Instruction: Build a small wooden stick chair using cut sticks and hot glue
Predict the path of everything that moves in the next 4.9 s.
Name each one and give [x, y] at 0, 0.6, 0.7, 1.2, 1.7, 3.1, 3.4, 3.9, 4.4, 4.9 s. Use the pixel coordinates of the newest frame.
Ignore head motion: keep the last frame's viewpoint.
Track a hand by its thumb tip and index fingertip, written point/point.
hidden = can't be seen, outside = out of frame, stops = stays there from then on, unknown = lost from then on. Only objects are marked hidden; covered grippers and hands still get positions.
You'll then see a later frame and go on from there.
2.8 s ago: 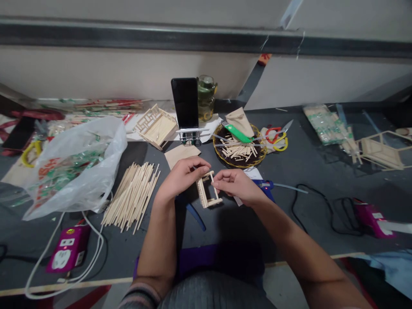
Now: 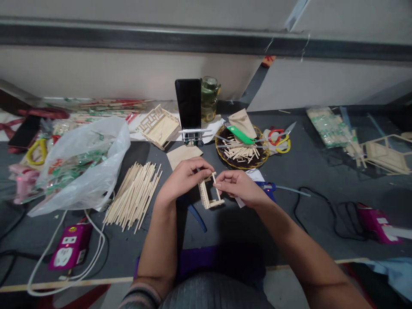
short wooden stick: [217, 189] [216, 188] [216, 188] [218, 187] [223, 219] [171, 252] [152, 235] [123, 267] [165, 248] [229, 219]
blue cutting pliers: [195, 215] [195, 215] [195, 215] [195, 215] hidden [183, 212] [177, 204] [152, 221] [288, 216] [250, 211]
left hand: [211, 171]/[214, 174] [211, 172]/[215, 175] [212, 172]/[215, 176] [213, 171]/[216, 174] [218, 201]/[221, 206] [179, 256]/[178, 248] [161, 230]/[158, 234] [146, 263]/[144, 256] [248, 285]/[254, 243] [241, 221]/[242, 218]
right hand: [213, 185]/[215, 187] [213, 185]/[215, 187] [213, 185]/[215, 186] [214, 184]/[217, 186] [221, 216]/[221, 220] [200, 242]/[193, 229] [194, 224]/[182, 210] [182, 241]/[171, 217] [260, 237]/[266, 195] [258, 220]/[262, 194]

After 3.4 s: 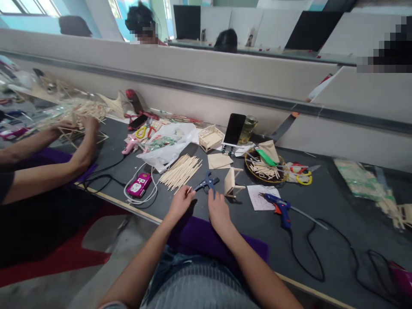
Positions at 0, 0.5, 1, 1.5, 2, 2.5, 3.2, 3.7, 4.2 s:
short wooden stick: [189, 191] [179, 190] [211, 180] [252, 167] [250, 169] [256, 166] [267, 142] hidden hidden
blue cutting pliers: [207, 184] [201, 174] [284, 179] [261, 183] [254, 181] [258, 181] [274, 154] [267, 159] [269, 157]
left hand: [196, 190]/[192, 194] [193, 191]/[188, 193] [257, 185]/[263, 176] [258, 168]/[259, 171] [254, 168]/[261, 171] [256, 167]/[263, 171] [278, 149]/[271, 149] [267, 157]/[266, 155] [267, 151]/[263, 150]
right hand: [215, 202]/[209, 190] [213, 192]/[211, 175] [267, 187]/[275, 168] [268, 195]/[273, 169] [263, 190]/[268, 164] [261, 186]/[270, 162] [270, 162]/[270, 165] [268, 169]/[269, 174] [270, 167]/[268, 168]

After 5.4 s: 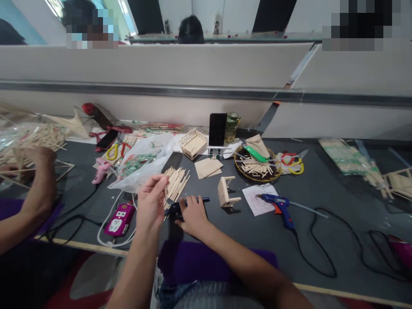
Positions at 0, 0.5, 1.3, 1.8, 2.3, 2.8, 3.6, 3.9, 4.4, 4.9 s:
short wooden stick: [165, 187] [233, 187] stops
left hand: [169, 177]/[165, 179] [236, 174]/[233, 173] [232, 174]/[236, 174] [233, 174]/[236, 174] [234, 174]/[236, 174] [233, 174]/[235, 175] [235, 177]/[235, 172] [236, 178]/[235, 172] [236, 177]/[234, 170] [235, 177]/[231, 169]
right hand: [175, 223]/[180, 200] [240, 182]/[238, 184] [234, 181]/[235, 184] stops

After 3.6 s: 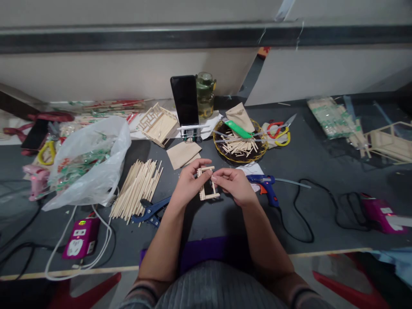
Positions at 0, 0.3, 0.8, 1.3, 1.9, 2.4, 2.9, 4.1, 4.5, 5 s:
small wooden stick chair frame: [207, 185] [207, 186] [207, 184] [206, 183] [205, 182] stops
left hand: [212, 170]/[212, 162] [213, 171]/[212, 162] [213, 171]/[211, 160] [211, 171]/[208, 159] [206, 196]/[209, 194] [209, 195]/[210, 194] [209, 184]/[208, 192] stops
right hand: [211, 177]/[211, 180] [210, 177]/[211, 179] [211, 176]/[211, 180] [211, 176]/[210, 180] [211, 177]/[210, 180] [210, 177]/[210, 180] [210, 177]/[211, 180] [268, 191]/[267, 185] stops

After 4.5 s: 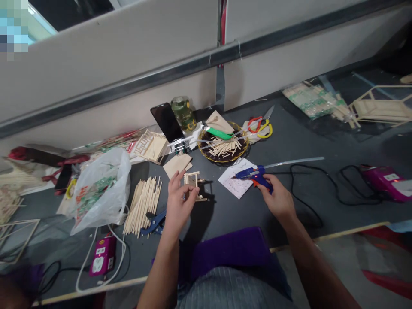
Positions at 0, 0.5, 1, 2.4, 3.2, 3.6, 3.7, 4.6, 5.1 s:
short wooden stick: [196, 182] [196, 182] [196, 182] [196, 183] [196, 183] [195, 183] [194, 181] [189, 189] [189, 190]
blue hot glue gun: [254, 174] [254, 178] [256, 181] [231, 178] [226, 177] [228, 173] [232, 171] [240, 179] [241, 179]
right hand: [261, 184]/[260, 176] [259, 186]/[260, 179] [259, 188]/[258, 181] [228, 188]/[228, 178] [224, 186]/[224, 179] [224, 184]/[223, 182] [227, 182]/[225, 183] [233, 194]/[232, 191] [234, 195]/[234, 192]

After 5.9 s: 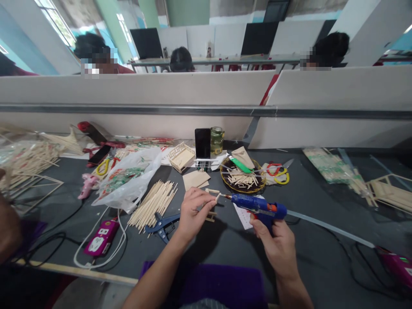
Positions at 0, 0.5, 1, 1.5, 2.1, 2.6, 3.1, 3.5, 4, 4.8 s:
short wooden stick: [216, 198] [216, 197] [204, 184] [207, 185] [207, 185] [208, 185] [208, 185] [208, 185] [209, 185] [215, 193]
blue hot glue gun: [260, 207] [257, 206] [262, 214] [257, 215] [257, 215] [257, 215] [257, 215] [257, 216] [268, 214] [266, 214]
left hand: [216, 200]/[219, 201] [215, 200]/[219, 203] [209, 187]/[206, 191] [211, 183]/[208, 191] [210, 185]/[208, 191] [211, 185]/[211, 189] [211, 186]/[212, 186] [211, 186]/[212, 188] [213, 184]/[210, 189] [220, 196]/[215, 202]
right hand: [255, 219]/[254, 219] [252, 217]/[250, 217] [252, 222]/[248, 220] [248, 224]/[246, 214] [248, 224]/[248, 215] [248, 223]/[247, 215] [247, 224]/[247, 216] [247, 224]/[246, 217] [258, 224]/[254, 221] [269, 210]/[270, 213]

